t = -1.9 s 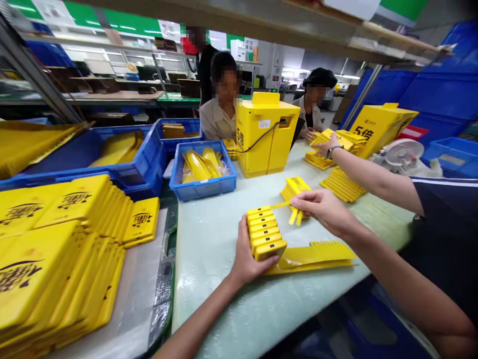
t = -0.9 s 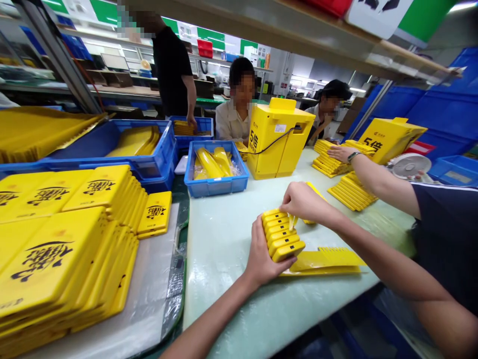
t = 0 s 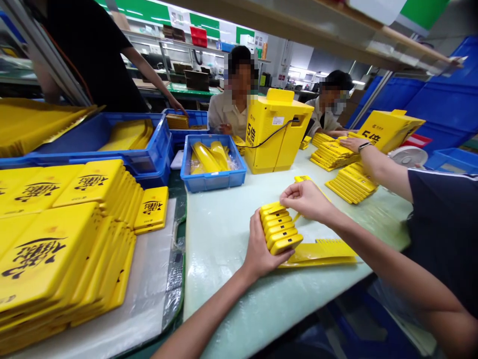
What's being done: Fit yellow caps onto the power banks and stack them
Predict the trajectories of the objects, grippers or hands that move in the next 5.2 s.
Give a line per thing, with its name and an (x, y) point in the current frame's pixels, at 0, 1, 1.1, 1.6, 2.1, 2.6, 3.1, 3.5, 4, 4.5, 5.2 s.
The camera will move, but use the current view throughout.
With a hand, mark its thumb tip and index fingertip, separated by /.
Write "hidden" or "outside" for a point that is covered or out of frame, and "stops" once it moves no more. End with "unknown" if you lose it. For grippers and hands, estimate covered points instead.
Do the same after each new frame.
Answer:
bunch of yellow cap strips: (294, 214) hidden hidden hidden (299, 217) (307, 217) (304, 216) (297, 216) (303, 216) (309, 224) (303, 219)
right hand: (282, 204)/(281, 205) (279, 208)/(278, 211) (278, 207)/(278, 210) (278, 209)/(278, 209) (275, 216)/(277, 215) (274, 221)/(264, 222) (280, 215)/(283, 217) (282, 216)/(284, 216) (279, 222)/(290, 219) (281, 208)/(297, 217) (273, 205)/(279, 214)

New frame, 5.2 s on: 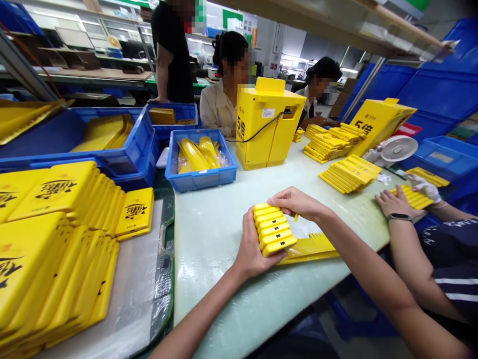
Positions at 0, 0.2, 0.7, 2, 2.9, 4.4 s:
stack of yellow power banks: (273, 229) (274, 230) (275, 234) (277, 236) (279, 239) (277, 228)
bunch of yellow cap strips: (296, 217) (290, 219) hidden hidden (277, 205) hidden
left hand: (288, 254)/(257, 208) (288, 253)/(257, 208) (289, 258)/(258, 210) (289, 266)/(255, 210) (291, 271)/(260, 211) (291, 253)/(256, 207)
right hand: (263, 204)/(271, 213) (263, 207)/(267, 207) (256, 208)/(268, 214) (266, 202)/(265, 207) (260, 212)/(267, 213) (265, 215)/(279, 206)

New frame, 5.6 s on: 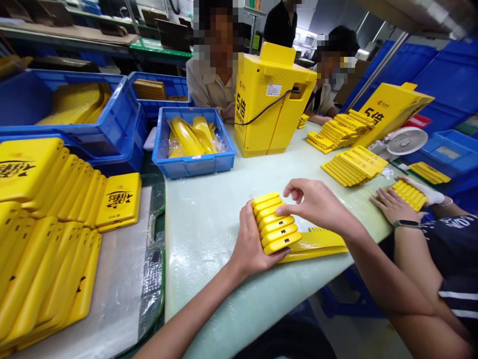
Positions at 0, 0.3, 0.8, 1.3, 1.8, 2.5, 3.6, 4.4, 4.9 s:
sheet of yellow cap strips: (312, 243) (312, 243) (312, 243) (312, 243) (312, 243) (314, 245) (315, 259) stops
bunch of yellow cap strips: hidden hidden hidden hidden hidden (349, 231) (306, 241) (306, 220) (310, 243)
left hand: (291, 251)/(257, 199) (291, 255)/(257, 200) (289, 251)/(259, 199) (282, 244)/(252, 197) (283, 244)/(253, 198) (283, 245)/(253, 197) (289, 249)/(257, 199) stops
right hand: (270, 211)/(284, 200) (274, 188)/(272, 196) (272, 201)/(257, 184) (313, 232)/(311, 224) (314, 234)/(314, 231) (333, 227)/(334, 236) (292, 220)/(299, 227) (309, 220)/(309, 211) (291, 234)/(303, 230)

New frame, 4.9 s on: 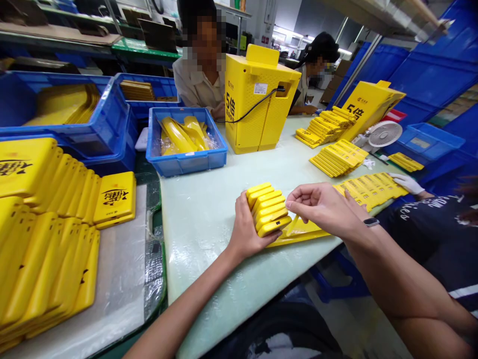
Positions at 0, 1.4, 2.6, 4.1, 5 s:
bunch of yellow cap strips: (294, 219) (300, 230) (284, 220) hidden hidden
right hand: (277, 212)/(288, 210) (279, 212)/(285, 207) (285, 221)/(284, 214) (266, 209)/(256, 181) (267, 197)/(254, 188)

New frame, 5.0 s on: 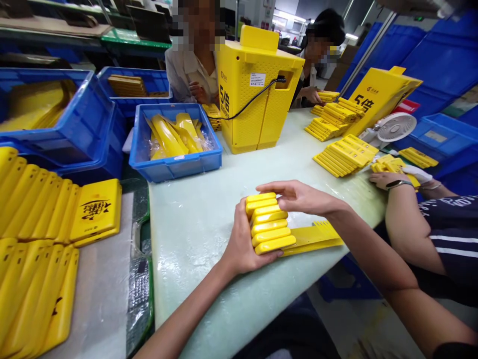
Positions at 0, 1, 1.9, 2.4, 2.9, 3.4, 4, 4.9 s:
right hand: (266, 212)/(252, 197) (279, 201)/(262, 185) (262, 237)/(271, 229) (294, 204)/(294, 216) (293, 201)/(292, 210) (297, 204)/(298, 212) (281, 208)/(281, 213) (271, 207)/(269, 212)

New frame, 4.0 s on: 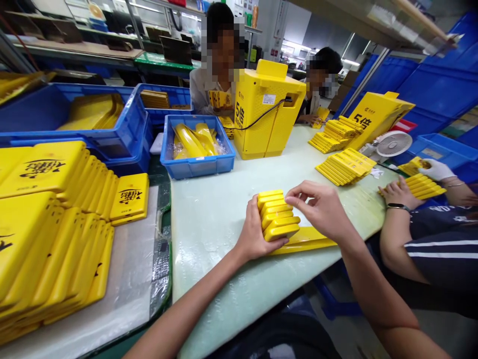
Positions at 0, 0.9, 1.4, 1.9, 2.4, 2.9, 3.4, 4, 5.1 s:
right hand: (285, 199)/(285, 203) (276, 200)/(275, 203) (281, 189)/(280, 194) (274, 197)/(272, 198) (267, 194)/(267, 198) (281, 194)/(279, 197) (270, 188)/(269, 192) (287, 181)/(286, 185) (220, 142)/(208, 136)

